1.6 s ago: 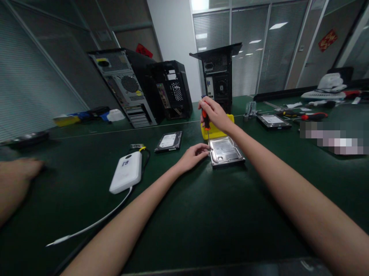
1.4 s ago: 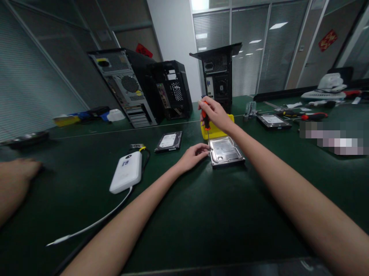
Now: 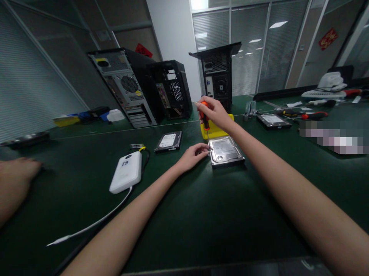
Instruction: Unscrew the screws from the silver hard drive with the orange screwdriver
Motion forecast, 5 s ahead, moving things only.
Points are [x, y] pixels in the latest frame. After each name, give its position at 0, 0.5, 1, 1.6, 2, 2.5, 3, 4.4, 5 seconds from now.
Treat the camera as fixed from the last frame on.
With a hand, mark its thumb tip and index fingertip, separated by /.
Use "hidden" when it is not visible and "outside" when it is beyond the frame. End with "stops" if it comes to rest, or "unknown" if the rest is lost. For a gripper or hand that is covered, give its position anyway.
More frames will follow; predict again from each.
right hand: [195, 103]/[200, 110] [194, 105]/[199, 111] [194, 106]/[199, 110] [194, 105]/[201, 111] [200, 100]/[201, 112] [196, 104]/[203, 112] [194, 105]/[194, 107] [195, 104]/[195, 110] [189, 108]/[196, 112]

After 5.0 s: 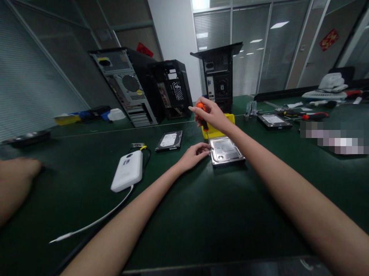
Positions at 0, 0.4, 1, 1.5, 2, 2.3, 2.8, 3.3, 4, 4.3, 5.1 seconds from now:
right hand: [191, 108]/[197, 112] [192, 107]/[196, 110] [199, 100]/[197, 111] [191, 106]/[195, 110] [188, 112]/[193, 109] [189, 109]/[195, 112] [197, 101]/[197, 111] [193, 105]/[197, 111] stops

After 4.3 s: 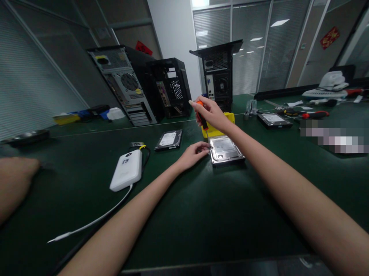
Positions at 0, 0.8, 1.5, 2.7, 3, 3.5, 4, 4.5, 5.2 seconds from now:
right hand: [191, 103]/[196, 111] [190, 105]/[197, 112] [195, 101]/[196, 112] [188, 108]/[195, 114] [189, 107]/[195, 112] [189, 107]/[195, 112] [188, 109]/[197, 112] [192, 109]/[192, 104] [196, 102]/[194, 108]

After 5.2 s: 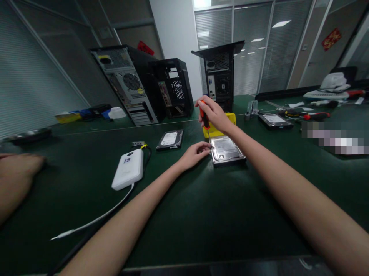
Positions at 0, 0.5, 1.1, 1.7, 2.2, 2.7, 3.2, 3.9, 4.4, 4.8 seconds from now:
orange and black screwdriver: [206, 121] [205, 121] [206, 121] [206, 121] [206, 122] [210, 119] [247, 122] [259, 141] [253, 142] [252, 141]
left hand: [210, 152]/[212, 148] [210, 152]/[213, 148] [210, 152]/[212, 147] [210, 152]/[212, 147] [210, 152]/[212, 147] [210, 151]/[213, 148] [208, 152]/[212, 148] [208, 156]/[209, 155] [210, 125]/[211, 127] [213, 127]/[216, 129]
right hand: [198, 102]/[196, 108] [194, 105]/[197, 110] [193, 106]/[199, 111] [193, 106]/[199, 111] [190, 110]/[201, 114] [202, 97]/[206, 107] [257, 106]/[251, 109] [263, 119]/[258, 129] [255, 118]/[252, 128] [251, 119]/[249, 129]

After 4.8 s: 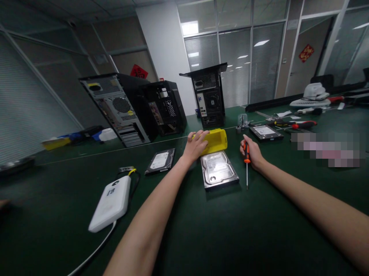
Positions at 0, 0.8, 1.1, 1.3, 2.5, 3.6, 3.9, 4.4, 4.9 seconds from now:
left hand: [206, 145]/[210, 147] [201, 154]/[202, 147] [201, 153]/[201, 151] [201, 153]/[202, 151] [201, 161]/[200, 161] [204, 171]/[206, 170] [203, 170]/[206, 170] stops
right hand: [243, 136]/[243, 146] [243, 136]/[243, 146] [243, 136]/[243, 147] [243, 136]/[243, 147] [243, 136]/[242, 146] [239, 141]/[240, 148] stops

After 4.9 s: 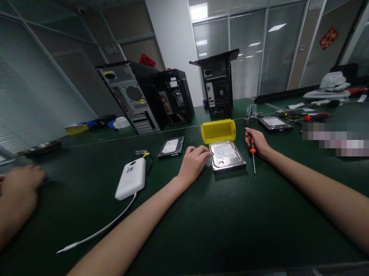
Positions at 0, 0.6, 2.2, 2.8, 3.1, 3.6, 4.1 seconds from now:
orange and black screwdriver: [253, 149] [247, 136] [213, 124] [248, 125] [268, 138] [260, 146] [260, 147]
left hand: [209, 156]/[213, 155] [208, 158]/[214, 157] [210, 155]/[210, 155] [207, 162]/[212, 162] [205, 160]/[209, 158] [203, 158]/[203, 159] [208, 154]/[207, 151]
right hand: [246, 128]/[247, 136] [246, 110]/[244, 121] [205, 116]/[209, 107] [251, 110]/[255, 109] [266, 126]/[267, 128] [258, 130]/[259, 131] [257, 130]/[257, 131]

